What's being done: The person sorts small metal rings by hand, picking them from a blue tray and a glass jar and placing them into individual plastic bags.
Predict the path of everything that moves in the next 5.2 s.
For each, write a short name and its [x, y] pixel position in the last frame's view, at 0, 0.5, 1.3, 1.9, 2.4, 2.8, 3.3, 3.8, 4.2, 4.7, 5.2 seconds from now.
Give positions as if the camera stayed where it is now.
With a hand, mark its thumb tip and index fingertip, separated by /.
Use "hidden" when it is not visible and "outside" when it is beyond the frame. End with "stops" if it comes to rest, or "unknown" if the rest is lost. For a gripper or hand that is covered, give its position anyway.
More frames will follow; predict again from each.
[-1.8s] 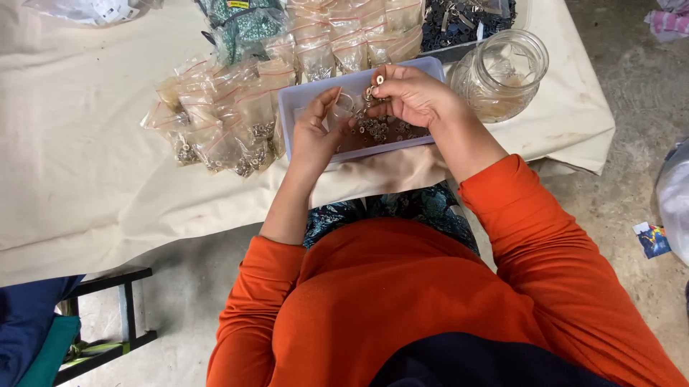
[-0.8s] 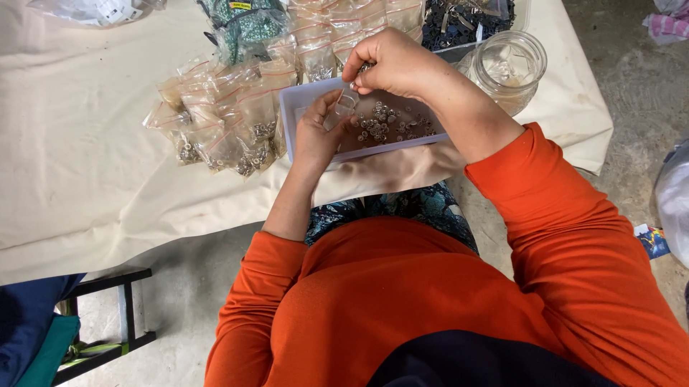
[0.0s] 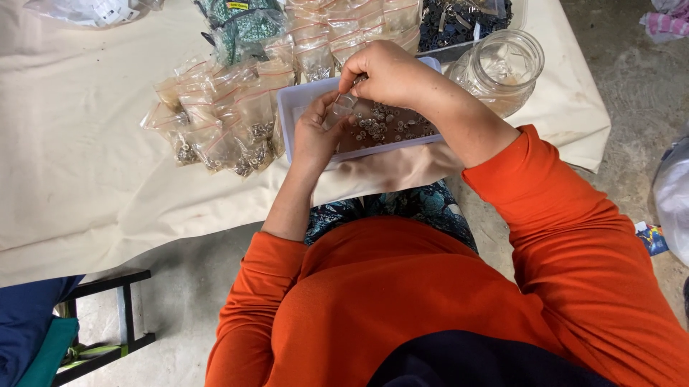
small clear zip bag: [338, 112] [339, 111] [337, 115] [334, 109] [334, 107] [335, 109] [337, 111] [337, 109] [338, 110] [337, 110] [311, 101]
handful of small metal rings: hidden hidden hidden hidden hidden [370, 113] [352, 80] [351, 81] [354, 83] hidden hidden
left hand: [353, 117]/[341, 92] [353, 116]/[341, 91] [354, 114]/[341, 89] [351, 113]/[335, 87] [350, 112]/[334, 87] [351, 114]/[335, 89] [353, 117]/[339, 91] [352, 115]/[340, 91] [352, 116]/[338, 92] [351, 115]/[340, 91] [325, 103]/[303, 80]
right hand: [354, 91]/[342, 90] [360, 85]/[340, 87] [347, 89]/[331, 94] [378, 143]/[370, 106] [371, 135]/[362, 130] [377, 118]/[363, 118] [347, 79]/[346, 71] [351, 80]/[345, 76] [356, 81]/[343, 80] [347, 84]/[334, 89] [359, 120]/[336, 119]

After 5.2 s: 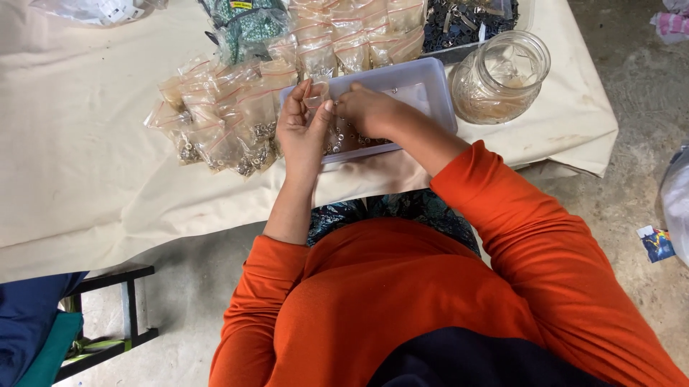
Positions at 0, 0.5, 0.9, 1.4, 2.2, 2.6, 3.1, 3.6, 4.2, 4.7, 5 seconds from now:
small clear zip bag: [314, 101] [315, 102] [320, 103] [332, 107] [335, 110] [337, 107] [336, 108] [335, 108] [333, 110] [334, 114] [333, 118]
handful of small metal rings: hidden hidden hidden [376, 109] [351, 77] [354, 74] [353, 73] [349, 80] [376, 87] hidden hidden
left hand: [328, 103]/[307, 80] [327, 103]/[306, 80] [334, 105]/[312, 81] [346, 114]/[328, 89] [350, 114]/[335, 88] [352, 112]/[338, 88] [351, 112]/[337, 88] [350, 112]/[336, 88] [349, 113]/[334, 90] [347, 116]/[332, 93] [347, 120]/[331, 97]
right hand: [363, 120]/[340, 119] [368, 148]/[368, 141] [403, 134]/[405, 118] [379, 115]/[364, 110] [351, 82]/[336, 77] [351, 82]/[338, 84] [344, 84]/[336, 81] [348, 84]/[334, 83] [376, 87]/[366, 72] [372, 104]/[364, 98] [379, 99]/[373, 87]

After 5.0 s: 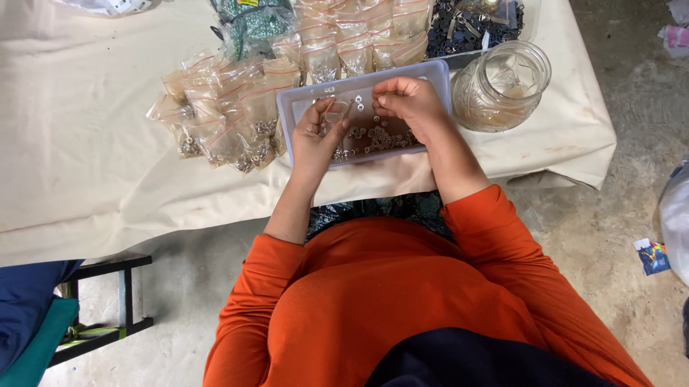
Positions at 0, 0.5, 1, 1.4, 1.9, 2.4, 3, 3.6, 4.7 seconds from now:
small clear zip bag: [334, 118] [306, 113] [300, 126] [301, 127] [320, 123] [328, 124] stops
handful of small metal rings: hidden hidden hidden hidden hidden [370, 99] [345, 97] [363, 81] [339, 96]
left hand: [347, 121]/[332, 97] [320, 115]/[300, 87] [314, 129]/[294, 100] [315, 131]/[291, 101] [333, 129]/[316, 101] [342, 129]/[327, 103] [345, 132]/[335, 106] stops
right hand: [380, 101]/[375, 89] [368, 174]/[366, 155] [357, 149]/[359, 150] [361, 160]/[361, 154] [374, 155]/[372, 141] [366, 85]/[362, 86] [336, 100]/[334, 102] [355, 73]/[347, 71] [333, 100]/[326, 102]

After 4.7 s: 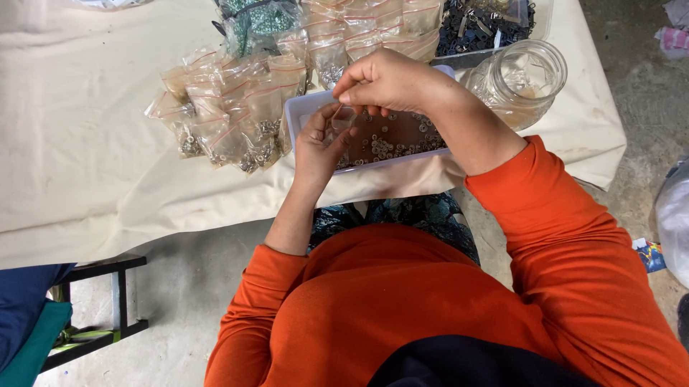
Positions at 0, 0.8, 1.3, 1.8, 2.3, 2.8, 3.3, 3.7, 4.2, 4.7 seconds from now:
small clear zip bag: [340, 124] [340, 124] [341, 123] [340, 125] [337, 132] [209, 142] [202, 152] stops
left hand: [354, 130]/[344, 104] [354, 129]/[343, 106] [354, 129]/[343, 104] [354, 130]/[343, 105] [353, 129]/[342, 107] [211, 142]/[176, 126] [194, 153]/[146, 152] [257, 165]/[207, 146] [270, 162]/[227, 135] [265, 162]/[225, 136]
right hand: [343, 99]/[336, 100] [363, 93]/[332, 94] [358, 88]/[341, 74] [351, 91]/[336, 86] [352, 109]/[330, 108] [422, 123]/[408, 114] [536, 59]/[529, 47] [530, 66]/[516, 73] [514, 84]/[512, 97] [528, 66]/[524, 45]

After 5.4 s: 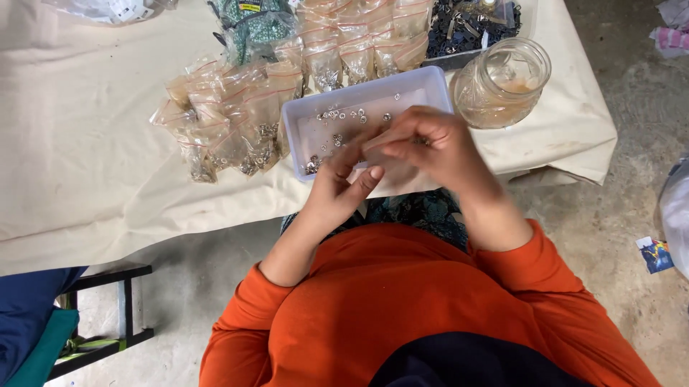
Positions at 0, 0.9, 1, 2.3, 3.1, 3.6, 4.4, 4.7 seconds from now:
small clear zip bag: [385, 151] [360, 183] [360, 195] [349, 201] [348, 199] [349, 199] [317, 119] [336, 122]
left hand: [385, 169]/[384, 130] [366, 188]/[371, 168] [354, 196]/[370, 183] [350, 213]/[360, 185] [349, 212]/[358, 184] [349, 213]/[359, 186] [329, 131]/[313, 95] [348, 135]/[332, 101]
right hand: [376, 151]/[383, 143] [370, 187]/[363, 188] [364, 207]/[364, 209] [343, 126]/[343, 130] [379, 140]/[385, 140] [376, 156]/[382, 142] [374, 99]/[366, 90] [376, 92]/[370, 85]

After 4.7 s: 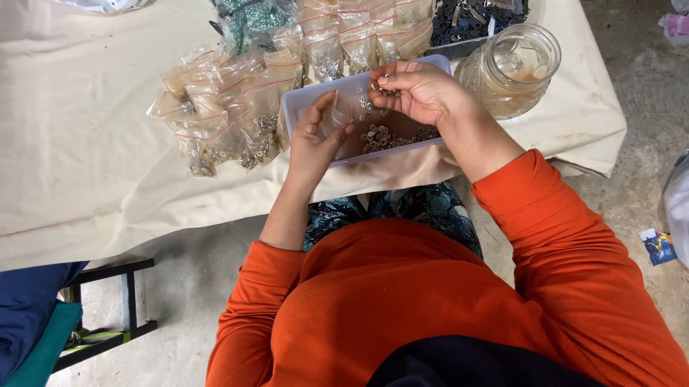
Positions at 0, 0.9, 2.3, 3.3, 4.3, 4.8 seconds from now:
handful of small metal rings: [384, 87] [372, 71] [376, 71] [356, 84] [360, 77] [356, 73]
right hand: [378, 84]/[372, 76] [363, 60]/[353, 58] [367, 63]/[354, 61] [347, 87]/[337, 84] [354, 72]/[344, 66] [353, 80]/[327, 77]

